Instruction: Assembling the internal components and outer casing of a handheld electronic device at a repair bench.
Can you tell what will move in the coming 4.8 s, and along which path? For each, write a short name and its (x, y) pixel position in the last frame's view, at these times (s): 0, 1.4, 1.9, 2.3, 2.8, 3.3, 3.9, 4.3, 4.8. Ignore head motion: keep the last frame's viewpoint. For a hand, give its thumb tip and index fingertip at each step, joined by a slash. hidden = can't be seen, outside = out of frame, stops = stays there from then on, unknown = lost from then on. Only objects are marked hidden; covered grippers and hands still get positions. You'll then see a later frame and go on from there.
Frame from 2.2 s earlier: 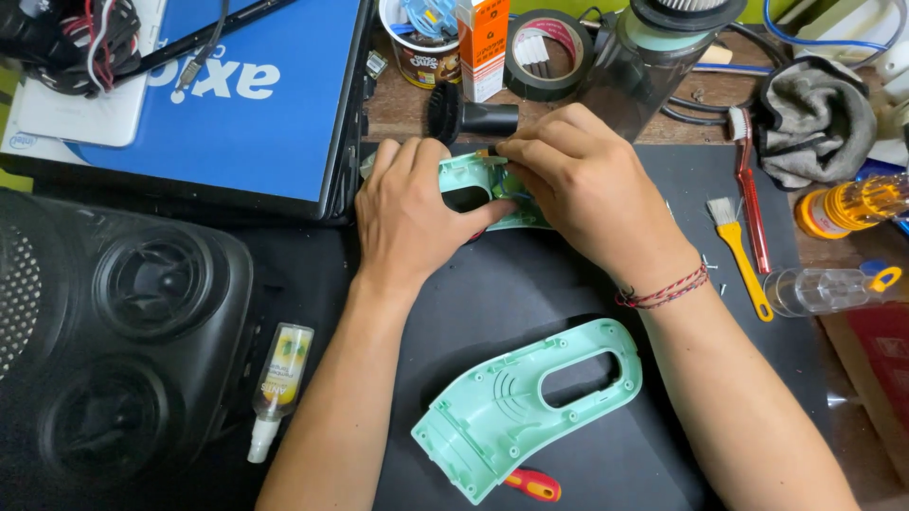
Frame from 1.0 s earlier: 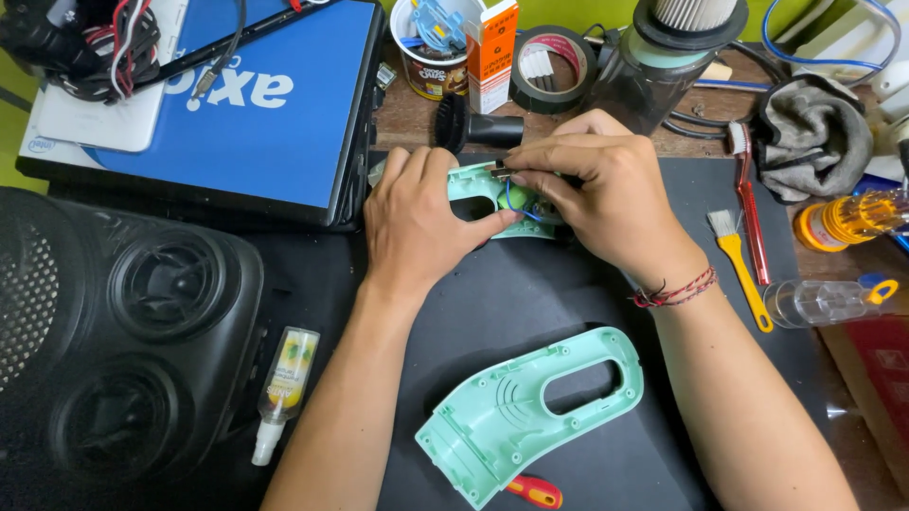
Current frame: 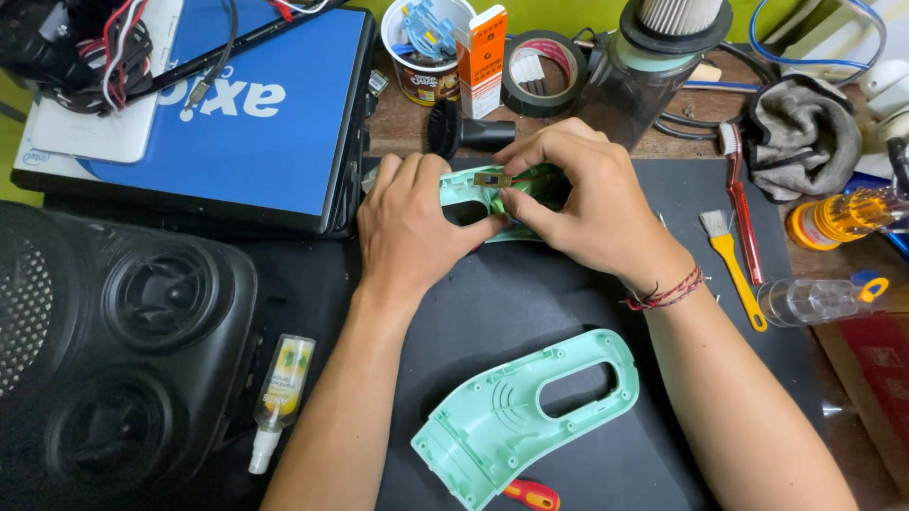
mint green casing half with battery: (486, 202) (482, 201) (480, 202) (482, 202) (486, 197) (486, 197) (494, 193) (501, 192) (502, 194)
motor with black fan housing: hidden hidden hidden hidden hidden (552, 250) (552, 250) (563, 245) (582, 203)
small switch circuit board: (491, 179) (493, 181) (488, 172) (491, 178) (505, 190) (504, 187) (503, 158) stops
right hand: (507, 193)/(511, 177) (488, 189)/(479, 159) (478, 176)/(516, 179) (488, 190)/(513, 176) (510, 200)/(535, 200) (511, 193)/(528, 182) (554, 216)/(579, 186) (541, 279)/(582, 213) (566, 236)/(609, 171)

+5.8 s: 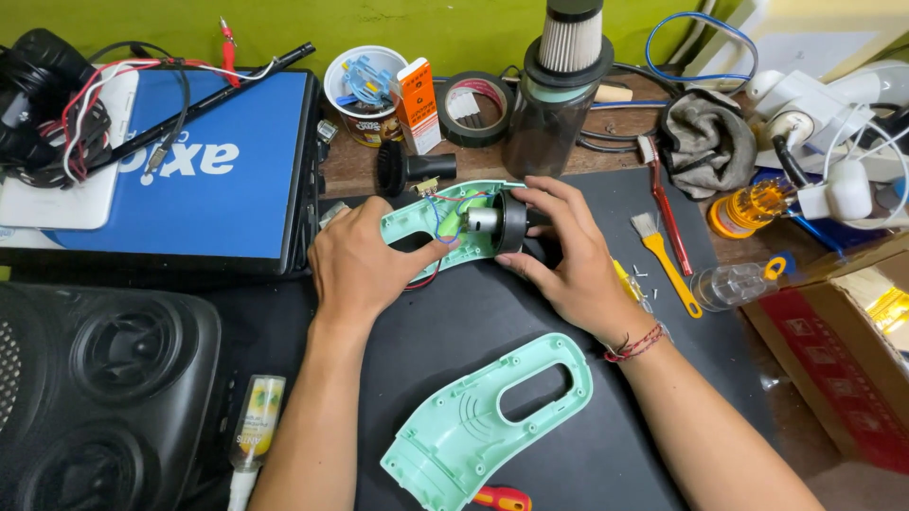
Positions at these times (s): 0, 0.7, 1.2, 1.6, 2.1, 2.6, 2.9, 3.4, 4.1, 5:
black connector with red and black wires: hidden hidden hidden hidden (362, 306) (366, 291) (372, 278) (369, 275) (374, 272) (372, 259)
left hand: (447, 247)/(387, 231) (448, 249)/(385, 232) (449, 249)/(387, 234) (446, 251)/(404, 220) (395, 315)/(355, 295) (383, 287)/(367, 286) (384, 272)/(373, 275) (385, 272)/(370, 270) (391, 272)/(370, 269) (368, 265)/(367, 249)
right hand: (502, 254)/(515, 189) (503, 256)/(515, 192) (501, 259)/(515, 191) (518, 243)/(522, 183) stops

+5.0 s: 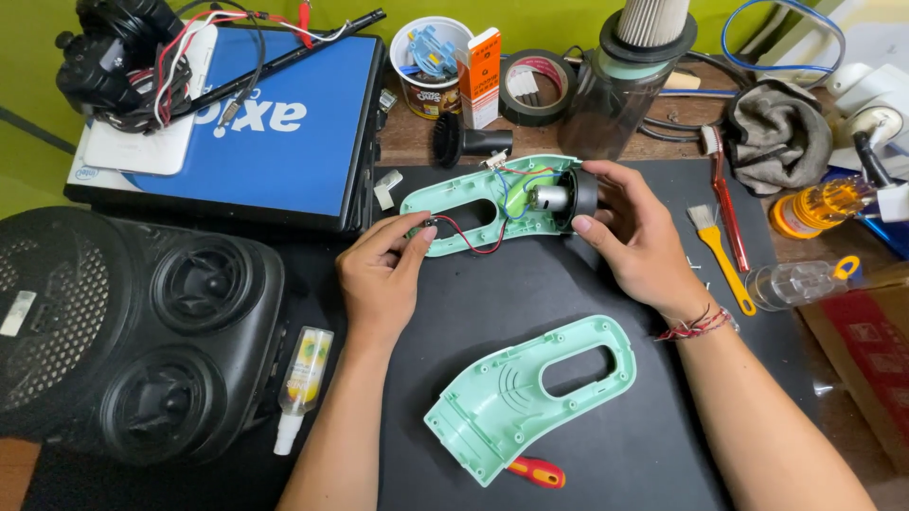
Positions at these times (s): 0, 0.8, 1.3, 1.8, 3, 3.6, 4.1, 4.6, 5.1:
black connector with red and black wires: (429, 223) (432, 225) (433, 225) (428, 222) (417, 222) (414, 223) (417, 222) (413, 219) (416, 241)

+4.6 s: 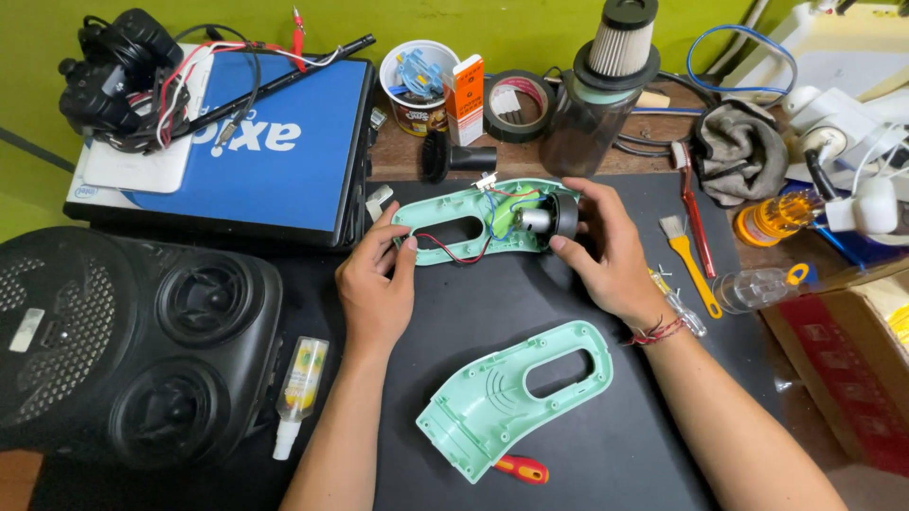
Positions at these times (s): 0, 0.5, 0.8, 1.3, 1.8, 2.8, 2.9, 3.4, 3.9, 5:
small switch circuit board: (486, 182) (486, 182) (486, 182) (484, 187) (484, 184) (482, 188) (481, 187) (474, 193) (476, 208) (480, 210)
black connector with red and black wires: (403, 238) (406, 261) (408, 277) stops
left hand: (411, 241)/(410, 234) (417, 241)/(404, 222) (443, 242)/(435, 227) (484, 193)/(487, 181) (478, 190)/(490, 172) (476, 185)/(488, 180) (474, 187)/(489, 181) (471, 201)/(482, 181) (472, 217)/(481, 199) (478, 218)/(489, 202)

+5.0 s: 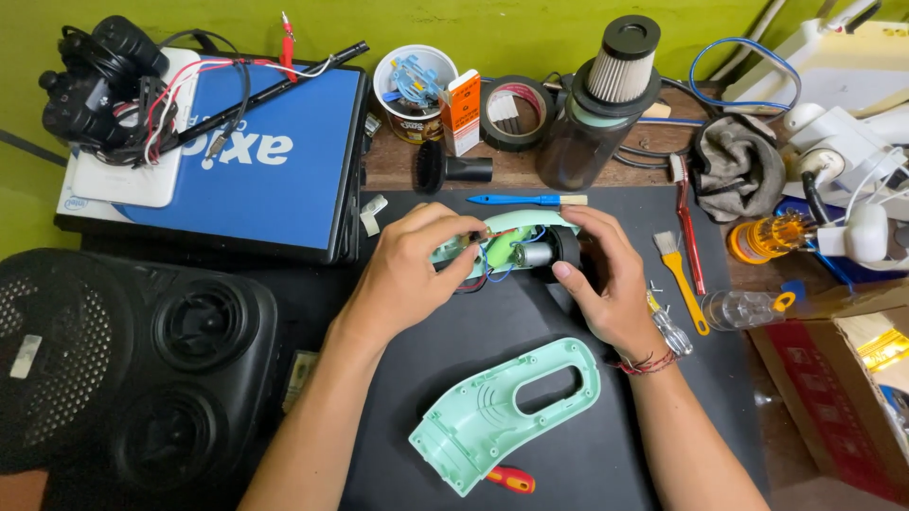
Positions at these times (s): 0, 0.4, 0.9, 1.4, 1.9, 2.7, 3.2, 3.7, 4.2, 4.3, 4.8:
motor with black fan housing: (552, 251) (551, 245) (550, 242) (547, 239) (546, 233) stops
small switch circuit board: (476, 236) (473, 217) (477, 213) (469, 204) (475, 196) stops
left hand: (473, 245)/(484, 229) (466, 229)/(476, 210) (463, 218)/(481, 201) (463, 213)/(474, 192) (478, 227)/(472, 182) (472, 252)/(442, 198) (477, 252)/(443, 201) (477, 248)/(442, 202) (478, 283)/(438, 213) (466, 293)/(433, 215) (426, 307)/(395, 293)
right hand: (556, 263)/(567, 214) (555, 253)/(566, 208) (557, 250)/(568, 200) (537, 274)/(565, 203) (543, 262)/(564, 200) (548, 250)/(562, 198) (545, 256)/(558, 201) (554, 251)/(571, 194) (552, 248)/(566, 199) stops

